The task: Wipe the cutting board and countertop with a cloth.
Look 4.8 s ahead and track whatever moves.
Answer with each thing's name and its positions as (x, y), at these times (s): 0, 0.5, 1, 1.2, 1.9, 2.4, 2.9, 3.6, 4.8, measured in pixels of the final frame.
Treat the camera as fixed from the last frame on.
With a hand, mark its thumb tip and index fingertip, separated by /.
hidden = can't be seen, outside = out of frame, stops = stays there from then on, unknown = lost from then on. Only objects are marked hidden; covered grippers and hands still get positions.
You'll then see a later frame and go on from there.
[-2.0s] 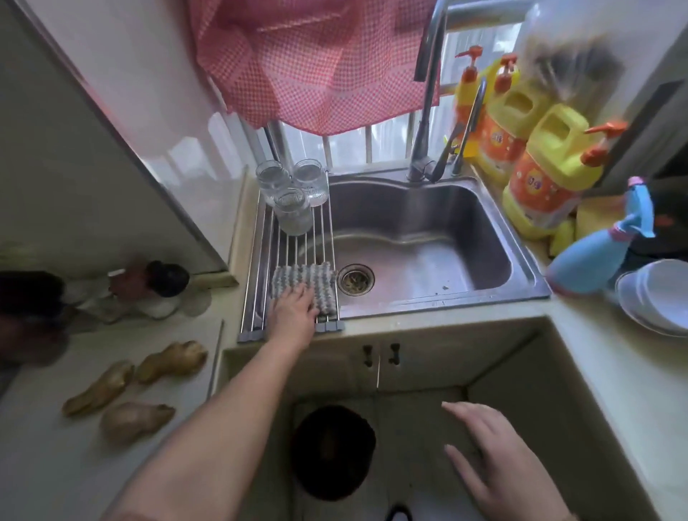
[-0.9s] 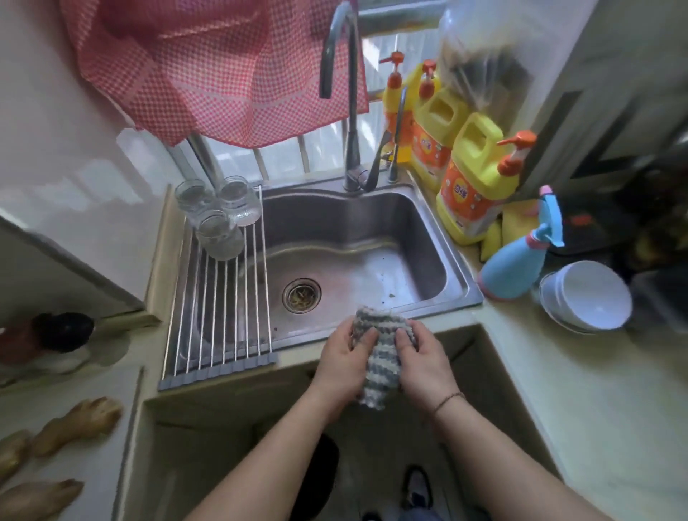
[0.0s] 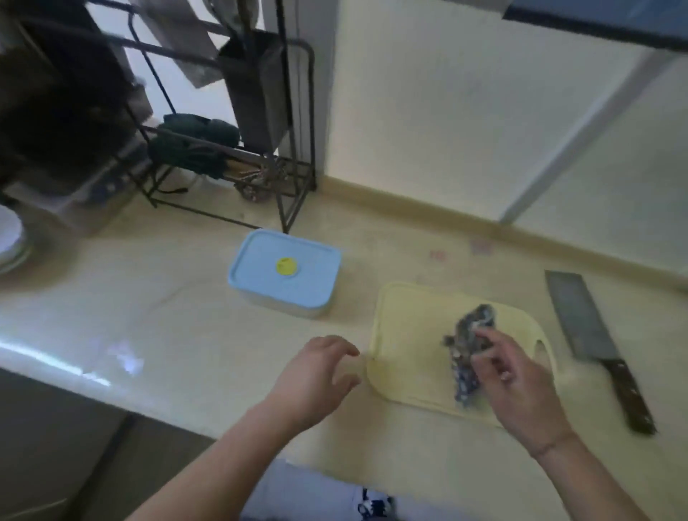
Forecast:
grey and white striped cloth: (471, 349) (430, 299) (398, 383) (463, 319) (473, 364) (400, 318) (522, 255) (411, 409) (562, 402)
pale yellow cutting board: (451, 352) (451, 352) (451, 352) (451, 352) (459, 341) (463, 343) (460, 345) (451, 395) (474, 358)
left hand: (357, 375)/(355, 353) (389, 399)/(373, 372) (372, 386)/(369, 365) (356, 385)/(366, 359) (368, 367)/(374, 346) (379, 365)/(376, 340) (400, 405)/(382, 346) (380, 368)/(371, 336) (387, 375)/(394, 317)
right hand: (472, 355)/(464, 340) (432, 316)/(422, 300) (410, 397)/(385, 386) (465, 317)/(454, 311) (480, 362)/(464, 355) (390, 339)/(372, 336) (527, 262)/(518, 251) (409, 414)/(388, 408) (557, 416)/(559, 385)

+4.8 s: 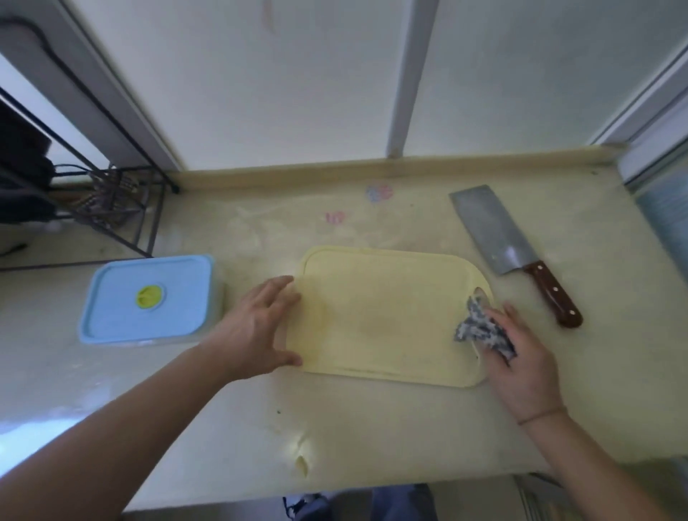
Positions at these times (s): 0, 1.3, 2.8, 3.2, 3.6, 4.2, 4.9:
grey and white striped cloth: (484, 329) (322, 349) (324, 344) (388, 266) (307, 360) (267, 201) (258, 409)
pale yellow cutting board: (389, 316) (401, 316) (415, 301) (408, 299) (416, 303) (398, 308) (398, 308)
left hand: (298, 371)/(295, 304) (286, 354)/(311, 296) (318, 372)/(310, 358) (288, 313)/(316, 305) (325, 289)/(340, 279) (196, 304)/(192, 264) (209, 303)/(207, 286)
right hand: (482, 345)/(478, 312) (327, 343)/(323, 340) (330, 363)/(305, 336) (387, 269)/(387, 266) (307, 383)/(289, 367) (261, 202)/(260, 191) (259, 430)/(222, 435)

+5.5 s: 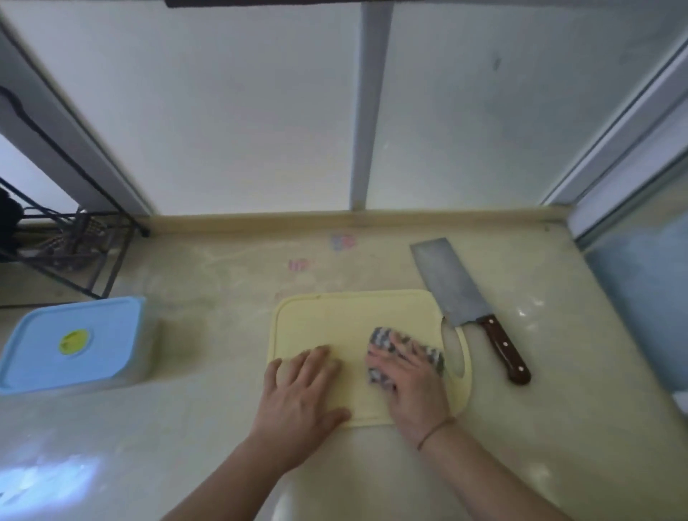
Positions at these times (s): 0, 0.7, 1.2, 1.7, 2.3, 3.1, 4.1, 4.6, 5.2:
grey and white striped cloth: (401, 356) (305, 303) (346, 381) (359, 351) (433, 412) (362, 235) (371, 460) (402, 363) (471, 437)
pale yellow cutting board: (365, 357) (371, 366) (363, 369) (363, 368) (348, 373) (293, 351) stops
cleaver with brown wooden handle: (463, 301) (463, 301) (463, 301) (463, 301) (463, 301) (463, 301) (455, 293) (476, 379) (465, 378)
left hand: (345, 418)/(332, 378) (336, 418)/(320, 368) (341, 420)/(298, 343) (277, 362)/(297, 326) (271, 366)/(287, 332) (269, 378)/(256, 315) (385, 470)/(386, 469) (398, 357)/(400, 343) (484, 479)/(500, 475)
right hand: (389, 387)/(366, 366) (303, 318)/(280, 311) (338, 419)/(312, 402) (350, 386)/(327, 360) (423, 436)/(418, 393) (365, 244)/(352, 232) (485, 330)/(510, 325) (518, 439)/(533, 407) (508, 465)/(534, 453)

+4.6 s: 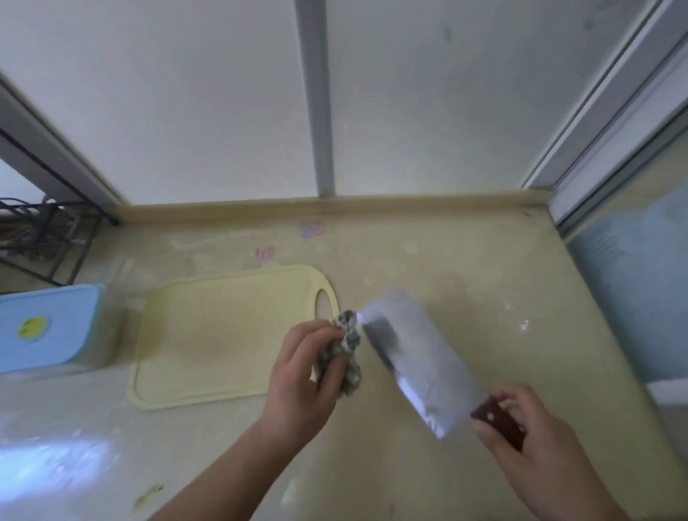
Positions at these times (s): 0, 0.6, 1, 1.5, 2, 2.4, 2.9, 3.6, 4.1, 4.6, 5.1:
grey and white striped cloth: (341, 352) (412, 429) (361, 433) (300, 389) (345, 430) (272, 376) (341, 352) (350, 384) (276, 465) (275, 328) (189, 369)
cleaver with brown wooden handle: (432, 371) (420, 371) (389, 357) (368, 422) (346, 372) (413, 381) (430, 282) (285, 311) (282, 316) (273, 357) (273, 333)
left hand: (338, 346)/(340, 332) (419, 472)/(438, 468) (354, 401)/(362, 386) (287, 360)/(319, 352) (268, 357)/(351, 365) (231, 352)/(274, 340) (327, 385)/(347, 346) (339, 418)/(359, 390) (261, 488)/(289, 466) (260, 342)/(279, 326) (144, 383)/(185, 363)
right hand: (466, 432)/(479, 399) (453, 458)/(475, 446) (424, 426)/(437, 432) (409, 489)/(433, 472) (425, 405)/(414, 405) (485, 418)/(480, 422) (466, 333)/(477, 322) (336, 332)/(333, 319) (335, 325)/(333, 314) (336, 342)/(321, 342) (341, 329)/(336, 331)

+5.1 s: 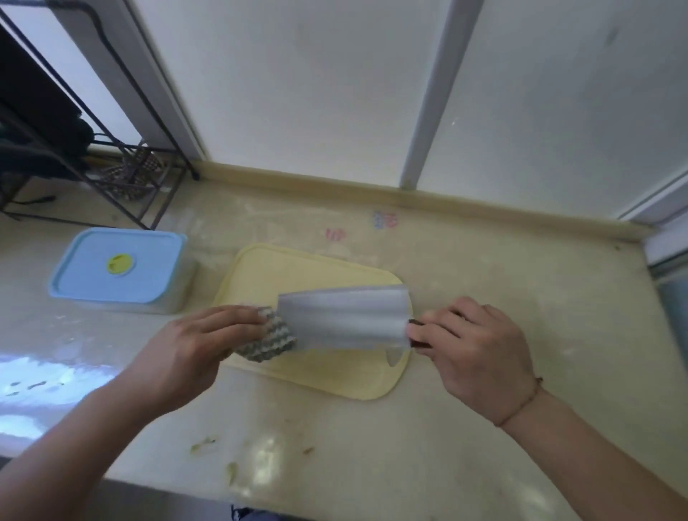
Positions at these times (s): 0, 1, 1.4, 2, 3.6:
grey and white striped cloth: (264, 334) (531, 291) (637, 238) (430, 404) (125, 352)
cleaver with brown wooden handle: (353, 318) (324, 292) stops
left hand: (223, 339)/(262, 328) (389, 358)/(389, 340) (361, 389)/(361, 360) (286, 353)/(294, 337) (75, 490)/(77, 479)
right hand: (422, 329)/(415, 329) (551, 295)/(548, 278) (610, 243)/(619, 247) (437, 410)/(440, 406) (107, 348)/(142, 340)

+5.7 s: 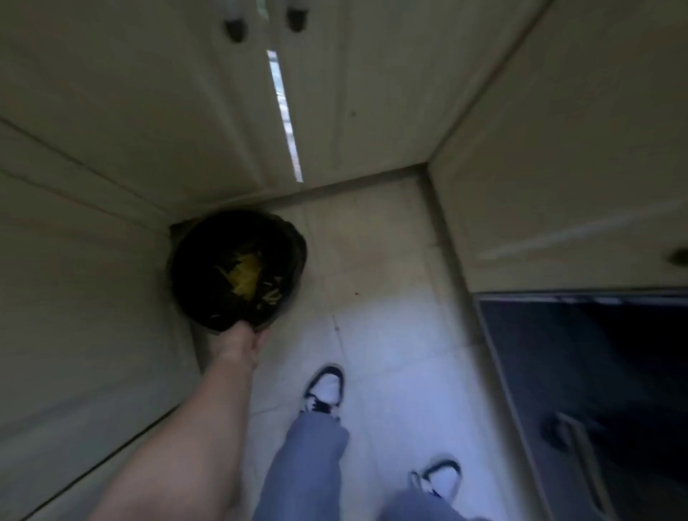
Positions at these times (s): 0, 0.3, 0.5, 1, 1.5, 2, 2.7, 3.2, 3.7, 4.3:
black trash bin with liner: hidden hidden (539, 494) outside hidden hidden hidden hidden outside hidden

